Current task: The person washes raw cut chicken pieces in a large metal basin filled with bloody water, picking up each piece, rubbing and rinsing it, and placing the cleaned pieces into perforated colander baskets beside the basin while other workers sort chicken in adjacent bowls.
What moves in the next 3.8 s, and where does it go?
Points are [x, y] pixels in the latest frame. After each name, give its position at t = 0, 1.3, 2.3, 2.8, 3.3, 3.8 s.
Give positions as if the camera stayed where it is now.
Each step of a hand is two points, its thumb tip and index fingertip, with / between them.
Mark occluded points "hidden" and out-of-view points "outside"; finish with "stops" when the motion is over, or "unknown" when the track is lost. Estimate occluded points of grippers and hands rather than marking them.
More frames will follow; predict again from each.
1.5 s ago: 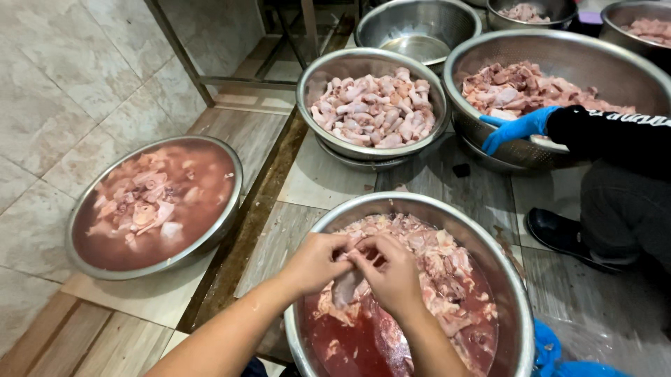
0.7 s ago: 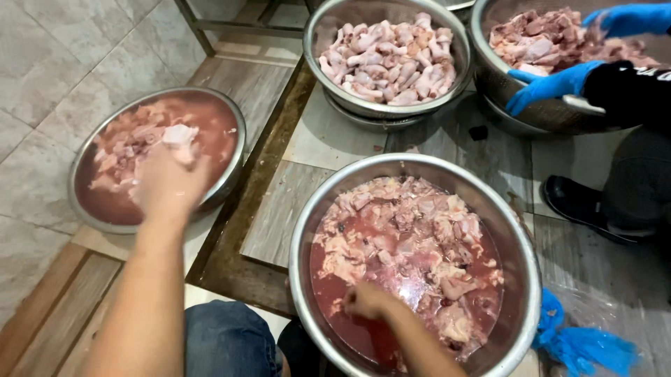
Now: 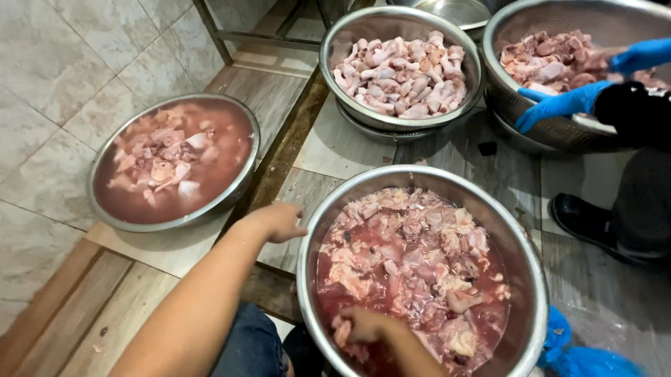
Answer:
raw chicken piece with skin: [344, 333] [368, 235] [370, 234] [383, 238] [368, 247] [351, 238]
left hand: [307, 233]/[302, 216] [367, 223]/[370, 228] [361, 201]/[369, 211] [375, 220]/[377, 225] [374, 247]/[377, 245] [354, 233]/[361, 229]
right hand: [345, 344]/[333, 319] [430, 202]/[420, 205] [398, 215]/[376, 223] [438, 203]/[433, 220] [385, 241]/[375, 227] [451, 199]/[441, 199]

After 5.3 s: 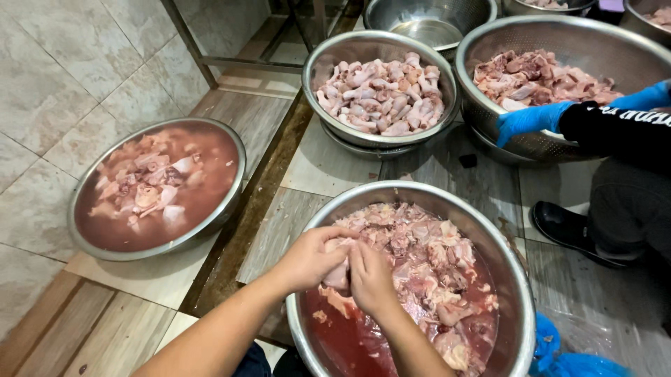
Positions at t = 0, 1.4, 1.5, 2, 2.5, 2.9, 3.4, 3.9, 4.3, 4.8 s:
pink raw chicken chunk: hidden hidden hidden [337, 284] [352, 250] [344, 248] [332, 235] [343, 248] [346, 248] [339, 234]
left hand: [347, 249]/[360, 241] [252, 204]/[238, 199] [268, 215]/[257, 207] [333, 274]/[328, 249] [332, 233]/[340, 231] [330, 237]/[339, 232] [330, 226]/[333, 211] [353, 243]/[352, 224] [331, 263]/[343, 208] [347, 255]/[355, 215]
right hand: [356, 246]/[345, 251] [362, 374]/[362, 365] outside/[365, 369] [349, 292]/[333, 269] [372, 245]/[373, 243] [354, 256]/[351, 232] [350, 248]/[349, 234] [351, 247]/[347, 251] [368, 238]/[360, 240] [376, 232]/[372, 230]

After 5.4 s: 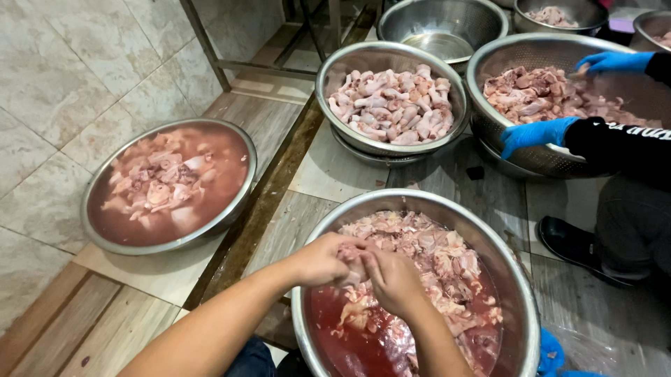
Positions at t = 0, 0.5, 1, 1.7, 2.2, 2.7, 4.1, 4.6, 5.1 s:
pink raw chicken chunk: [352, 264] [348, 274] [206, 190] [206, 190] hidden hidden hidden hidden hidden
small reddish chicken piece: hidden hidden hidden [404, 305] [370, 281] [380, 243] hidden hidden hidden
left hand: [345, 276]/[375, 247] [333, 282]/[344, 281] [242, 222]/[205, 200] [287, 251]/[271, 229] [328, 263]/[320, 244] [374, 257]/[378, 240] [334, 231]/[341, 234] [347, 291]/[339, 244] [342, 306]/[322, 297]
right hand: [365, 253]/[361, 258] [402, 243]/[396, 253] [350, 349]/[347, 341] [394, 329]/[399, 315] [382, 283]/[375, 277] [392, 234]/[380, 230] [418, 226]/[420, 222] [497, 245]/[509, 244] [343, 281]/[341, 278]

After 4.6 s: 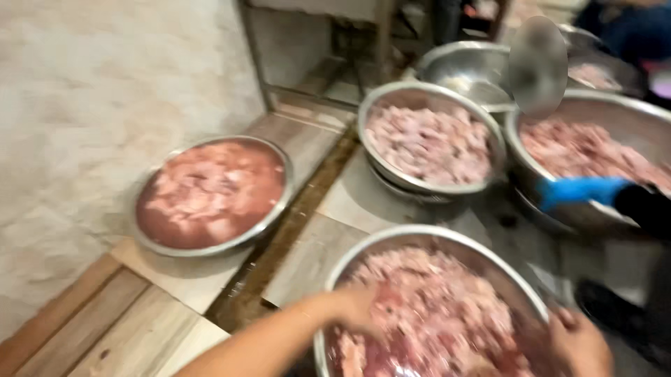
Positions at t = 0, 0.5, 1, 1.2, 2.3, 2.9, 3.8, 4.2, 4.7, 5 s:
chicken piece with long loose skin: hidden hidden hidden hidden [387, 287] [398, 290] [399, 308] [396, 285] [400, 275] [411, 276]
left hand: [380, 335]/[375, 283] [370, 349]/[348, 335] [359, 329]/[350, 315] [359, 329]/[347, 313] [386, 264]/[393, 295] [403, 279]/[408, 287] [405, 311]/[404, 310] [389, 278]/[397, 276] [396, 274]/[404, 266] [403, 279]/[412, 262]
right hand: [543, 307]/[556, 308] [374, 322]/[371, 319] outside outside [401, 289]/[402, 292] [404, 288]/[405, 281] [443, 273]/[434, 282] [431, 276]/[418, 275] [425, 278]/[421, 285] [419, 281]/[423, 283]

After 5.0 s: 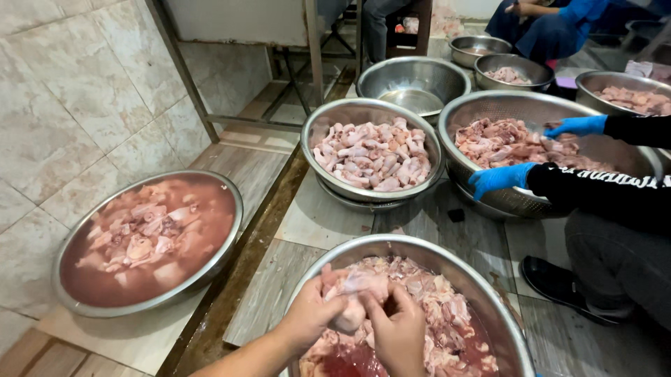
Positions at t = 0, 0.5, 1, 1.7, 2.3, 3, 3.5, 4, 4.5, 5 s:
chicken piece with long loose skin: [354, 292] [344, 303] [345, 311] [335, 323] [337, 319] [338, 322] [341, 320] [340, 324] [339, 317] [342, 314]
left hand: [346, 297]/[354, 278] [336, 274]/[338, 288] [345, 278]/[345, 295] [337, 277]/[348, 293] [337, 277]/[346, 294] [353, 293]/[345, 304] [355, 287]/[349, 304] [352, 291]/[353, 305] [347, 290]/[349, 297] [350, 288]/[349, 287]
right hand: [363, 296]/[367, 297] [344, 306]/[352, 295] [358, 303]/[352, 312] [344, 307]/[348, 307] [349, 307]/[350, 311] [348, 315]/[348, 317] [388, 293]/[383, 305] [377, 289]/[373, 301] [354, 302]/[349, 308] [340, 312]/[338, 308]

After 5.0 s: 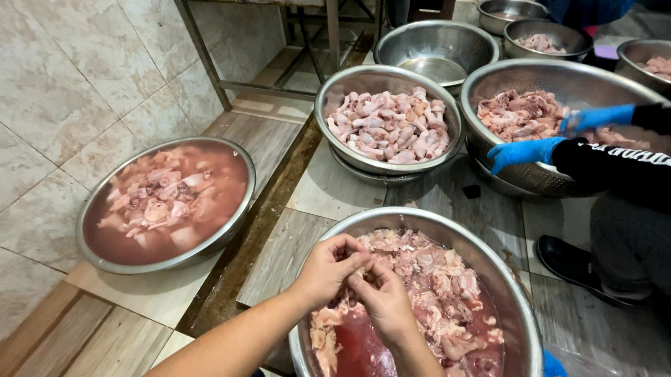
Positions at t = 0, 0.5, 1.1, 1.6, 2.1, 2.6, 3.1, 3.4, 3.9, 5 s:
chicken piece with long loose skin: [354, 279] [305, 288] [263, 256] [316, 284] [235, 223] hidden hidden hidden hidden hidden
plump pale chicken piece: hidden hidden hidden hidden hidden hidden hidden hidden [360, 302] [351, 276]
left hand: [363, 254]/[363, 254] [302, 210]/[312, 210] [244, 191]/[253, 191] [323, 226]/[334, 229] [178, 168]/[166, 177] [271, 232]/[261, 224] [309, 313]/[313, 295] [316, 313]/[322, 304] [352, 297]/[346, 289] [356, 281]/[360, 274]
right hand: [353, 276]/[351, 273] [317, 341]/[322, 343] [331, 314]/[324, 279] [315, 300]/[323, 298] [351, 316]/[350, 310] [338, 309]/[341, 298] [349, 321]/[351, 305] [360, 319]/[361, 300] [357, 292]/[361, 270] [369, 275]/[357, 276]

